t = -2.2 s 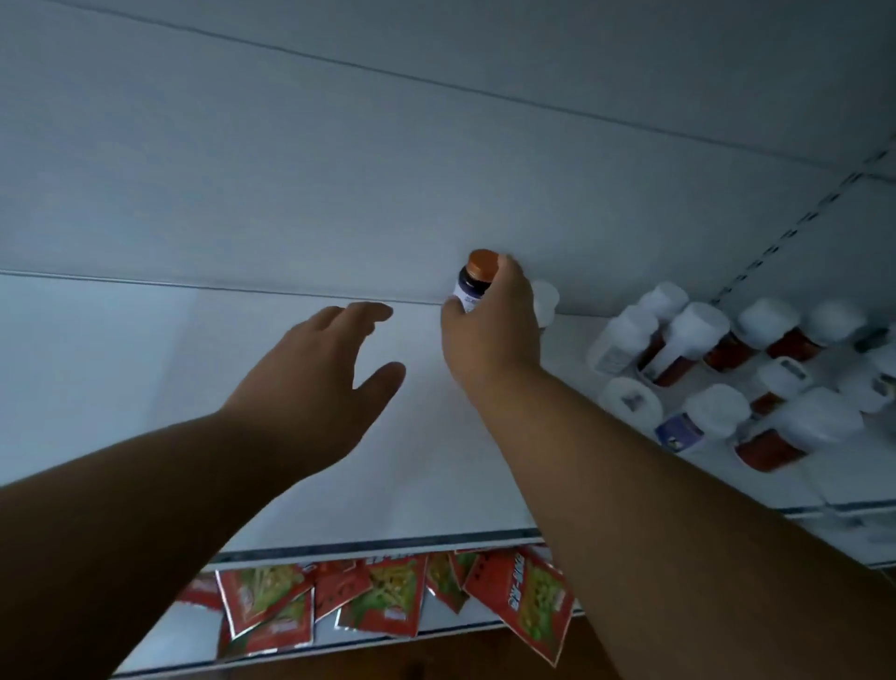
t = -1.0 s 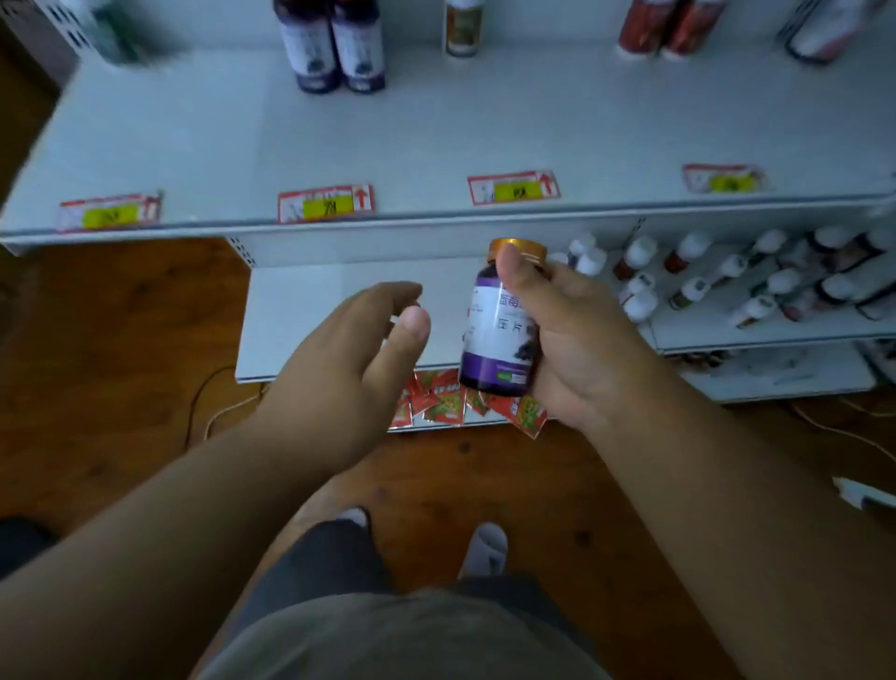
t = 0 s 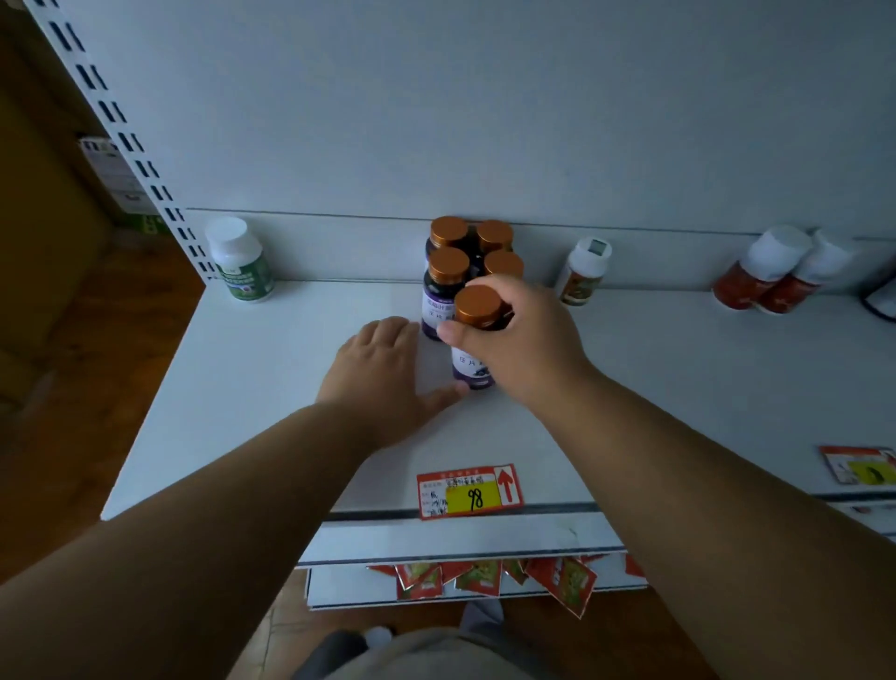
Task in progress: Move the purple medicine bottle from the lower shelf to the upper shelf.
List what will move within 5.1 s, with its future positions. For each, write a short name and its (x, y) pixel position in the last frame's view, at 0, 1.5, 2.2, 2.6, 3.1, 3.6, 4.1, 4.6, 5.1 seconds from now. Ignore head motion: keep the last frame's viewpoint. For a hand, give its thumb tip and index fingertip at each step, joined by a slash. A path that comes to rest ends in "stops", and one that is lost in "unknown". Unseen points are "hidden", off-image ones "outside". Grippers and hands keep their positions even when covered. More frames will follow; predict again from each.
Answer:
purple bottle with orange cap: (476, 336) (445, 328) stops
white bottle with gold-trimmed label: (605, 498) (605, 498) (605, 498) (600, 492) (737, 623) outside hidden outside outside
left hand: (469, 378)/(422, 321) outside/(821, 649) (610, 556)/(612, 508) (578, 534)/(579, 493) (726, 675)/(680, 589) outside unknown
right hand: (438, 320)/(458, 299) outside (635, 556)/(658, 536) (574, 499)/(612, 481) (756, 599)/(721, 591) outside unknown

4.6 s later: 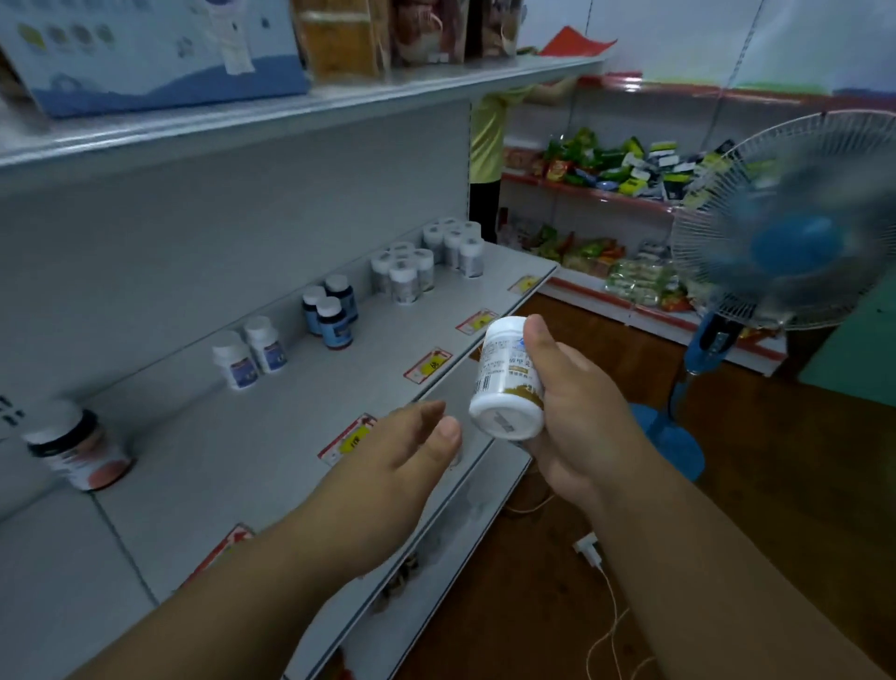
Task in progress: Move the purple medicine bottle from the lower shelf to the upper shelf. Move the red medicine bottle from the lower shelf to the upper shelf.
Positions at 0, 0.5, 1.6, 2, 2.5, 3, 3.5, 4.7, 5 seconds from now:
white bottle with gold-trimmed label: (510, 379) (496, 268) (425, 287) stops
left hand: (452, 413)/(454, 390) (450, 321)/(425, 317) (440, 305)/(391, 295) (410, 330)/(364, 315) outside outside outside outside outside
right hand: (526, 322)/(503, 344) (493, 253)/(497, 248) (438, 300)/(422, 268) (394, 289)/(377, 257) outside outside outside outside outside

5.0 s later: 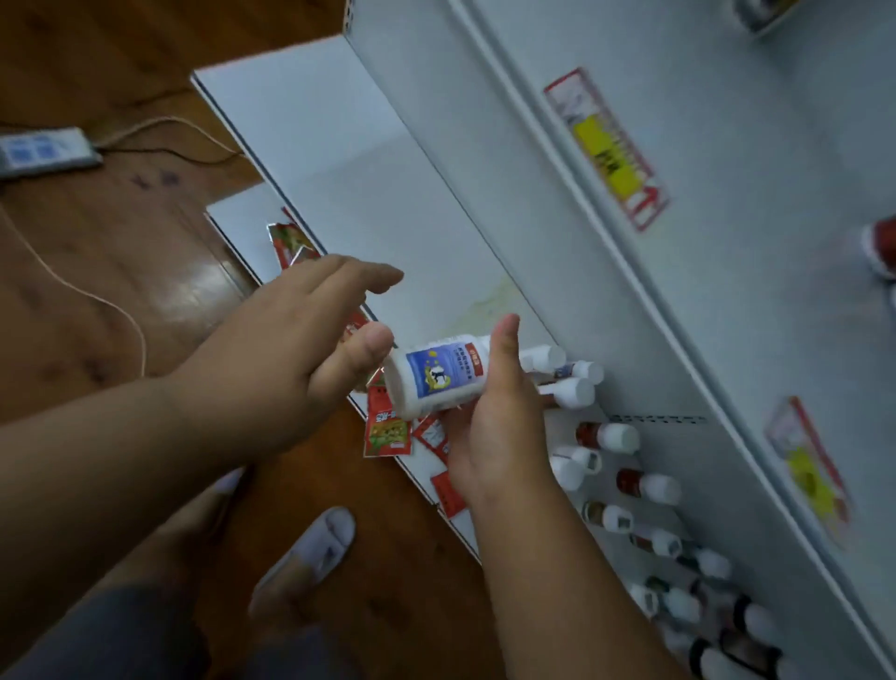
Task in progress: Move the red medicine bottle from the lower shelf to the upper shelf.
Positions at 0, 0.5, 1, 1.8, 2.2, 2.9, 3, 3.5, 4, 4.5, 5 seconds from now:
white bottle with blue label: (445, 373) outside hidden outside outside outside outside stops

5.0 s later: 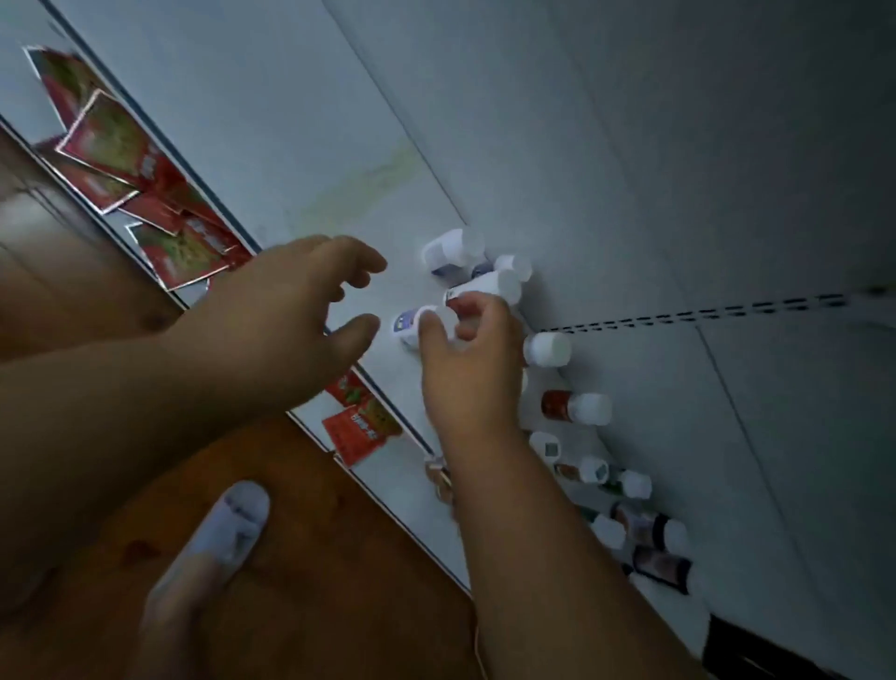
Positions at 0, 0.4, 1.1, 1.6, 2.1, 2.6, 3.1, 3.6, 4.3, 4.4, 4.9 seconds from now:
white bottle with blue label: (452, 252) (452, 253) (364, 286) hidden hidden outside outside outside outside stops
left hand: (381, 313)/(386, 251) (407, 284)/(405, 240) (280, 251)/(261, 170) unknown
right hand: (421, 310)/(450, 296) (446, 256)/(479, 221) (372, 236)/(385, 257) unknown

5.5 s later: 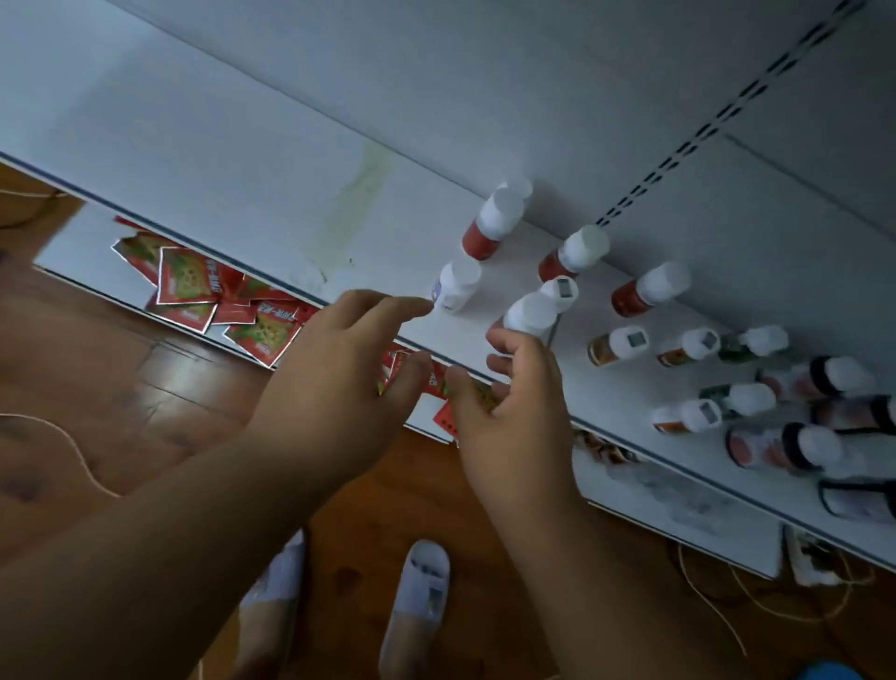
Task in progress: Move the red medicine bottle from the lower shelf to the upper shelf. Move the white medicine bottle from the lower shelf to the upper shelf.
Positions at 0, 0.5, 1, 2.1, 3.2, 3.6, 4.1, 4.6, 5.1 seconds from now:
white bottle with blue label: (455, 285) (447, 279) (542, 525) hidden outside outside stops
left hand: (425, 348)/(426, 292) (401, 309)/(396, 270) unknown
right hand: (449, 359)/(479, 320) (425, 272)/(470, 242) (585, 388)/(460, 395) unknown

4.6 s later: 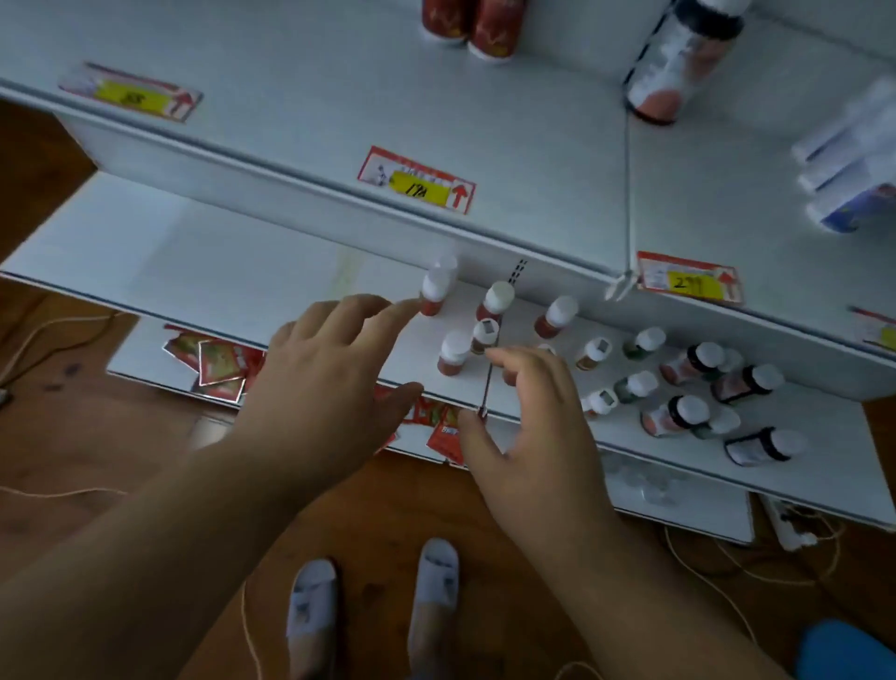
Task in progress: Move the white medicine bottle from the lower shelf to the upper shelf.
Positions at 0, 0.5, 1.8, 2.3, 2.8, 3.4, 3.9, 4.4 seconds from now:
red bottle with white cap: (454, 352) (450, 352) (56, 55) outside outside outside outside outside
left hand: (413, 387)/(408, 306) (427, 377)/(420, 336) unknown
right hand: (461, 404)/(479, 349) (434, 362)/(463, 327) unknown

